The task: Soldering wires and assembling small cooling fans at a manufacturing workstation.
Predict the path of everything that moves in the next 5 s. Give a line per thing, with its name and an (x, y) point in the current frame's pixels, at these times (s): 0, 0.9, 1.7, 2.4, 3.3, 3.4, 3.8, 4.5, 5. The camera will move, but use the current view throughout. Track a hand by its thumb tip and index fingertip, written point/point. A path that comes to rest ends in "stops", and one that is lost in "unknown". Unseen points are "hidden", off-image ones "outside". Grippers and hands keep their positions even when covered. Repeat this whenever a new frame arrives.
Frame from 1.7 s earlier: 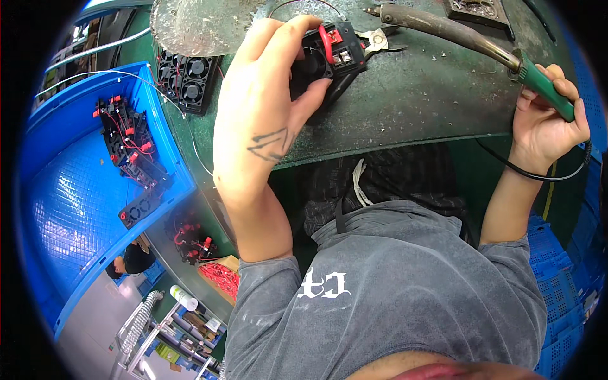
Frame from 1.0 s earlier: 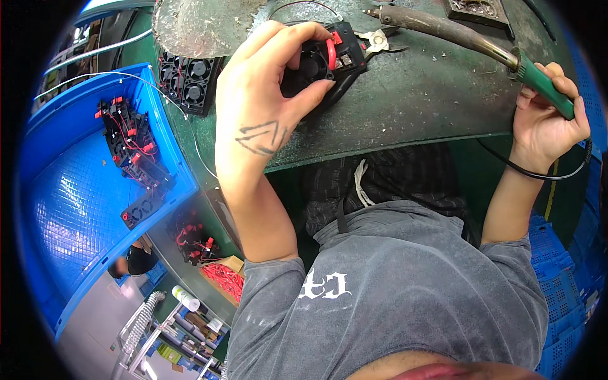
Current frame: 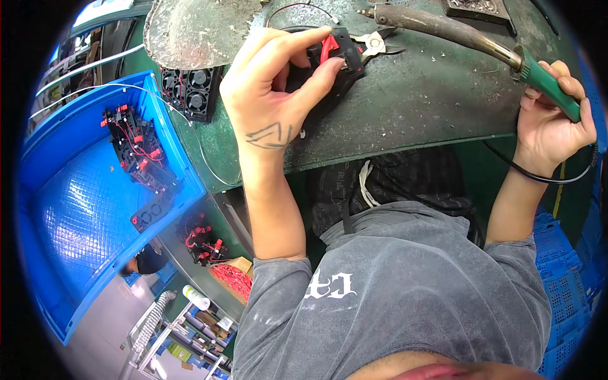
black dual-fan assembly with red wires: (310, 62) (309, 63) (310, 63) (311, 60) (332, 58) stops
silver solder wire: (185, 119) (185, 119) (185, 119) (185, 119) (242, 109) (259, 66) (288, 37) (203, 132) (204, 133)
left hand: (333, 63)/(324, 32) (325, 55)/(314, 47) (324, 57)/(313, 50) (324, 55)/(313, 44) (228, 134)/(214, 122) (227, 108)/(221, 84) (250, 67)/(262, 38) (261, 77)/(256, 50) (262, 79)/(257, 51)
right hand: (586, 108)/(564, 80) (587, 110)/(565, 82) (586, 122)/(564, 87) (586, 112)/(564, 81) unknown

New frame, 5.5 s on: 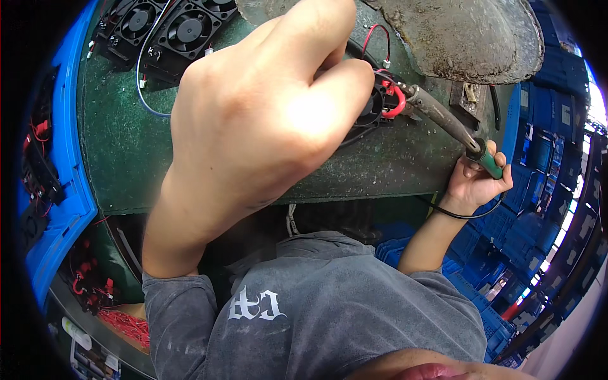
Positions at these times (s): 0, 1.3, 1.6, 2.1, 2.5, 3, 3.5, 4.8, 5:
silver solder wire: hidden hidden hidden hidden hidden hidden hidden (374, 48) (351, 50)

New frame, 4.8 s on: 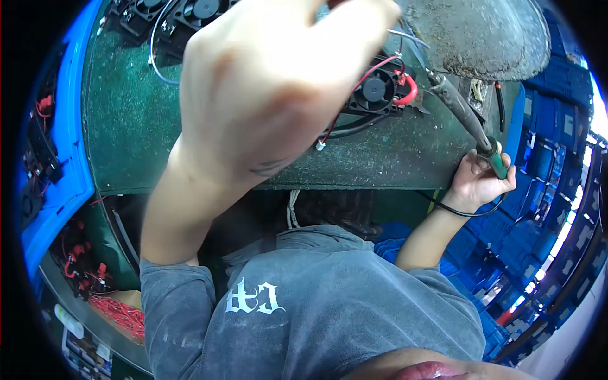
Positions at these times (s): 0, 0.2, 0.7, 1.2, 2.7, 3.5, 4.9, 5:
green-handled soldering iron: (470, 122) (466, 119) (456, 118) (458, 123) (456, 102) (453, 100) stops
black dual-fan assembly with red wires: (361, 91) (361, 91) (357, 84) (350, 67) hidden (121, 16) stops
silver solder wire: (391, 31) (350, 28) (250, 64) (236, 52) (112, 91) (82, 156) (115, 136) (115, 136)
left hand: (378, 21)/(405, 3) (378, 33)/(405, 15) (290, 116)/(331, 51) (282, 88)/(297, 28) (110, 52)/(89, 59) (126, 143)/(120, 168) unknown
right hand: (516, 170)/(504, 163) (512, 169)/(504, 160) (505, 174)/(500, 159) (504, 176)/(499, 163) (504, 164)/(495, 149) stops

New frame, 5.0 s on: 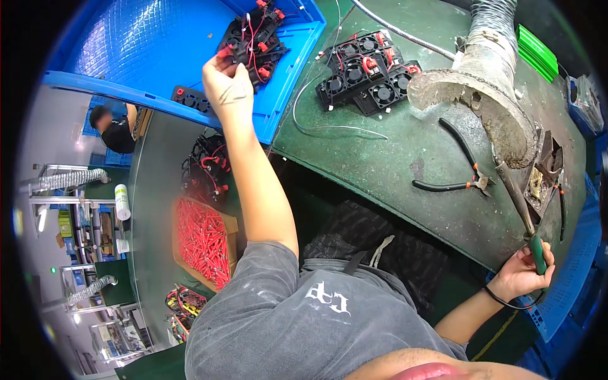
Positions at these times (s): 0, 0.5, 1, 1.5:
black dual-fan assembly with red wires: (233, 57) (321, 85) (408, 201) (380, 204)
left hand: (243, 65)/(227, 55) (289, 102)/(297, 75) (394, 156)/(420, 157) (391, 145)/(417, 164)

